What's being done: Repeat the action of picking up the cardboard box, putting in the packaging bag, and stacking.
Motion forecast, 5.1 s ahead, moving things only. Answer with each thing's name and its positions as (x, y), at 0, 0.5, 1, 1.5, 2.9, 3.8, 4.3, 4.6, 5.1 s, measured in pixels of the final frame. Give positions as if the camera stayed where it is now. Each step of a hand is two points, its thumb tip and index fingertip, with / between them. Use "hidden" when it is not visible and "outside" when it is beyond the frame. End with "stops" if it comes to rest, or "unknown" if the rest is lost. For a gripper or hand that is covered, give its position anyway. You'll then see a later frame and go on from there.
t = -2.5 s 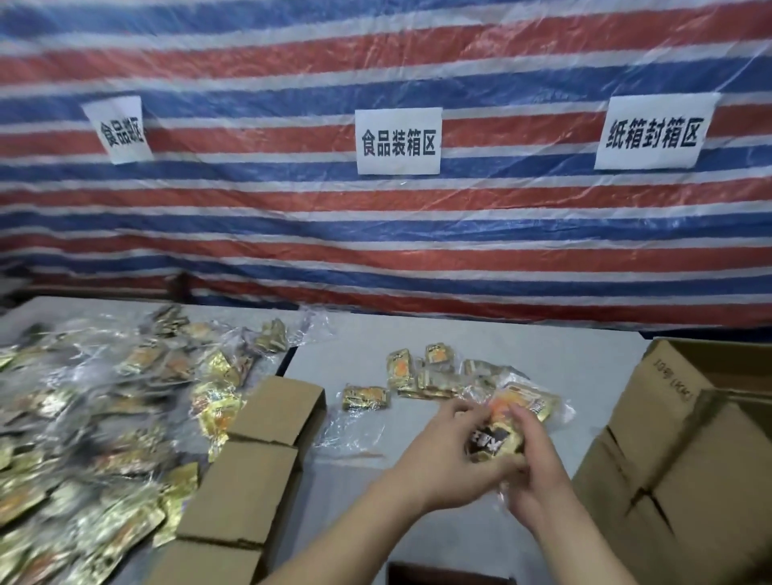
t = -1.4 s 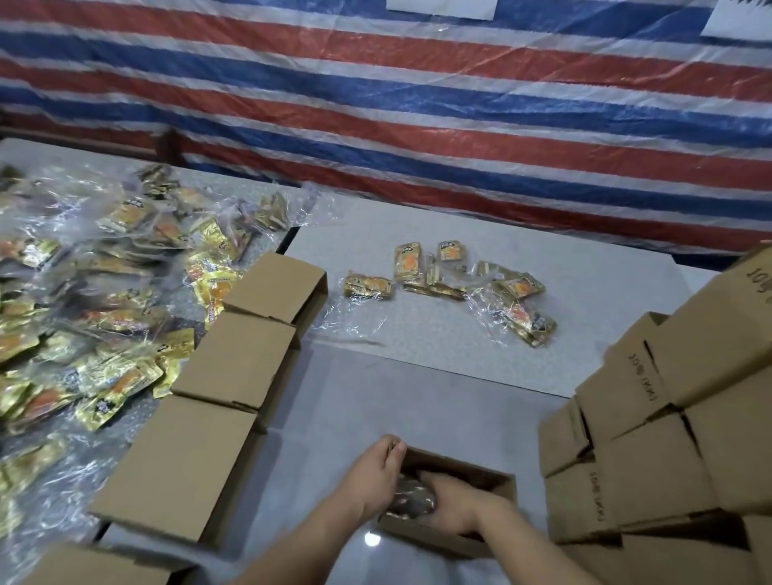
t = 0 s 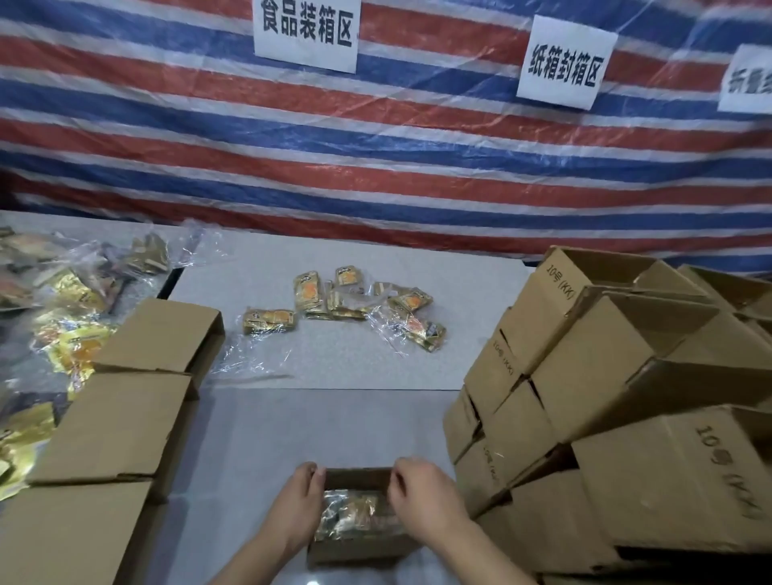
open cardboard box: (359, 519) (358, 525) (421, 555) outside outside outside outside outside (656, 459)
clear bag of gold snack packets: (358, 515) (359, 523) (435, 562) outside outside outside outside outside hidden
left hand: (322, 467)/(326, 476) (310, 466)/(315, 478) (337, 441)/(350, 447) outside outside outside/(765, 490) outside outside/(761, 492) (523, 465)/(479, 422)
right hand: (392, 478)/(396, 485) (425, 491)/(417, 475) (509, 486)/(507, 478) outside outside outside outside outside (769, 494)/(729, 379)

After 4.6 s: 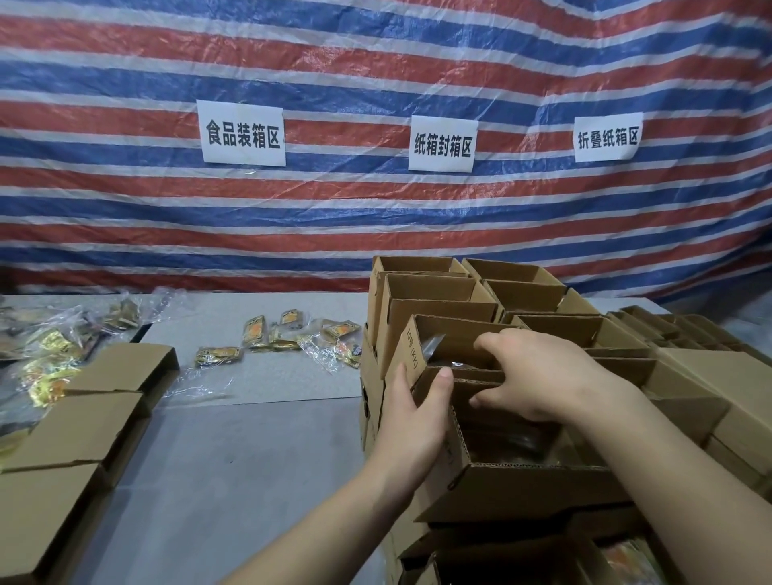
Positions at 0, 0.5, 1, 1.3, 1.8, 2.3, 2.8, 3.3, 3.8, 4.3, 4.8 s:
open cardboard box: (521, 456) (390, 362) stops
open cardboard box: hidden outside outside outside outside outside (230, 479) (236, 466) (232, 452) hidden hidden
left hand: (444, 362)/(406, 346) (260, 334)/(263, 332) (101, 330)/(113, 334) (29, 415)/(32, 414) outside (95, 580)/(101, 574) (226, 443)/(224, 451) (230, 444)/(231, 448) (237, 383)/(239, 379) (211, 374)/(221, 338) (227, 368)/(223, 361)
right hand: (464, 396)/(465, 339) (329, 310)/(340, 276) (185, 289)/(209, 285) (140, 340)/(157, 338) (100, 488)/(120, 487) (119, 554)/(117, 516) (262, 449)/(267, 456) (254, 453)/(266, 455) (282, 399)/(292, 400) (291, 392)/(289, 392) (268, 384)/(267, 383)

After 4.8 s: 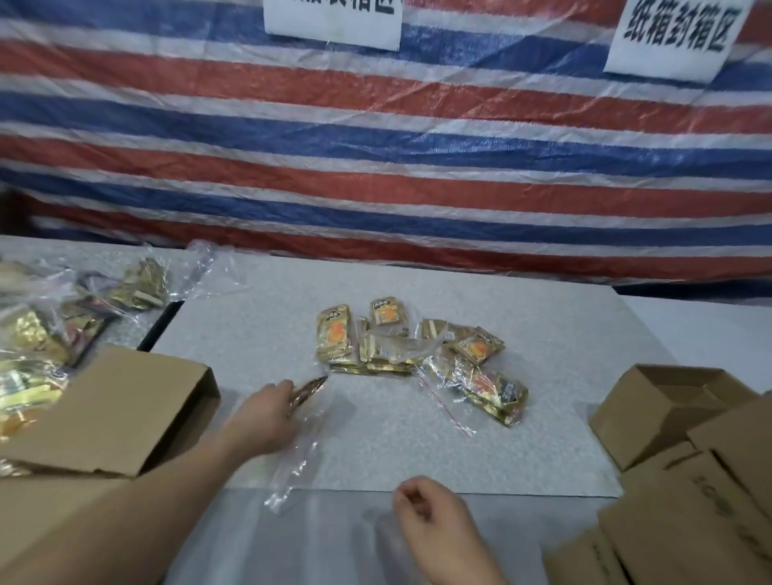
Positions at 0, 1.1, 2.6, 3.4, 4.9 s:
clear bag of gold snack packets: (299, 416) outside hidden hidden outside
clear bag of gold snack packets: (473, 347) (473, 347) (473, 347) (479, 350) outside
left hand: (298, 418)/(291, 401) outside outside (484, 376)/(472, 356) (372, 565)/(388, 491)
right hand: (391, 501)/(391, 506) outside outside (450, 484)/(471, 461) (612, 503)/(523, 490)

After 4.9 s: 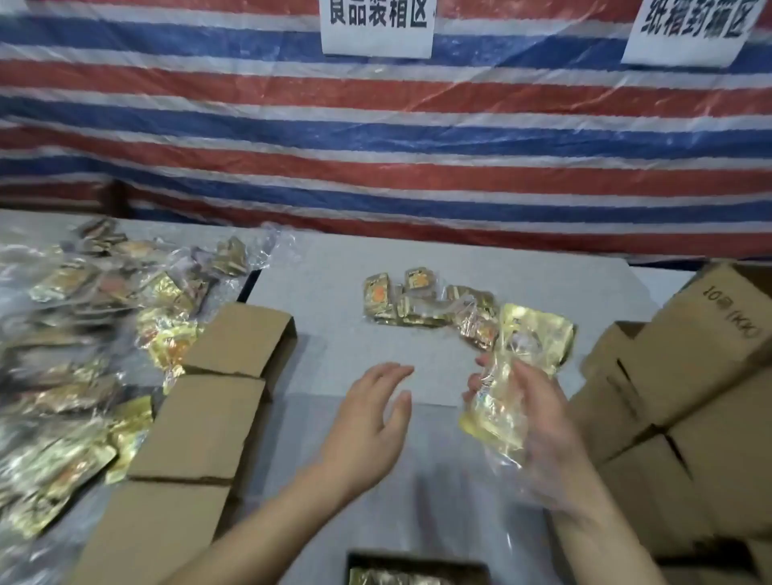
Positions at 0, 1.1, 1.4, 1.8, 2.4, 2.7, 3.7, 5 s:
open cardboard box: (416, 571) outside outside outside outside outside (669, 474) outside
clear bag of gold snack packets: (519, 386) outside outside outside outside outside outside hidden
left hand: (412, 393)/(419, 367) (370, 543)/(373, 567) (371, 544)/(371, 568) (380, 554)/(378, 580) (379, 550)/(378, 574) (377, 545)/(380, 559) (606, 272)/(666, 223) outside
right hand: (503, 344)/(474, 346) outside/(384, 572) outside outside outside outside outside outside

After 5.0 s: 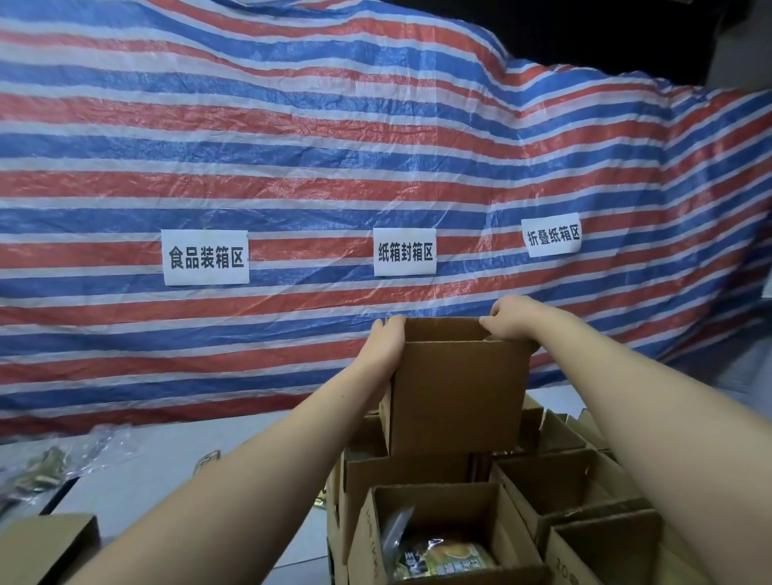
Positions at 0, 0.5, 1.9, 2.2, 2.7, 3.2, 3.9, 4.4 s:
open cardboard box: (456, 386) (454, 384) hidden hidden hidden hidden (420, 391) (420, 391)
left hand: (398, 317)/(395, 325) (391, 310)/(385, 323) outside outside outside outside outside outside
right hand: (480, 318)/(488, 323) (474, 310)/(489, 321) (21, 443)/(29, 455) outside outside outside outside outside

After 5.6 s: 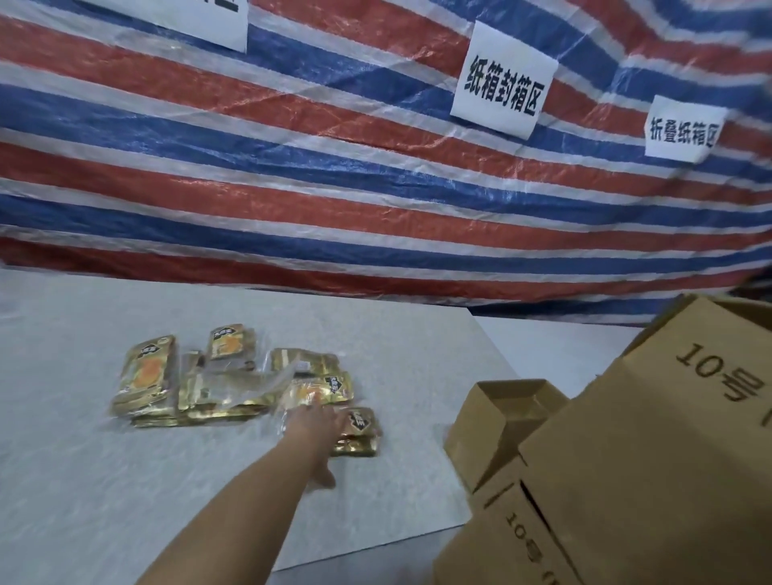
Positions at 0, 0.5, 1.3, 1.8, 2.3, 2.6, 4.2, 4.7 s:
clear bag of gold snack packets: (232, 380) (232, 380) (232, 380) (232, 380) (232, 380) (232, 380) (216, 431) hidden

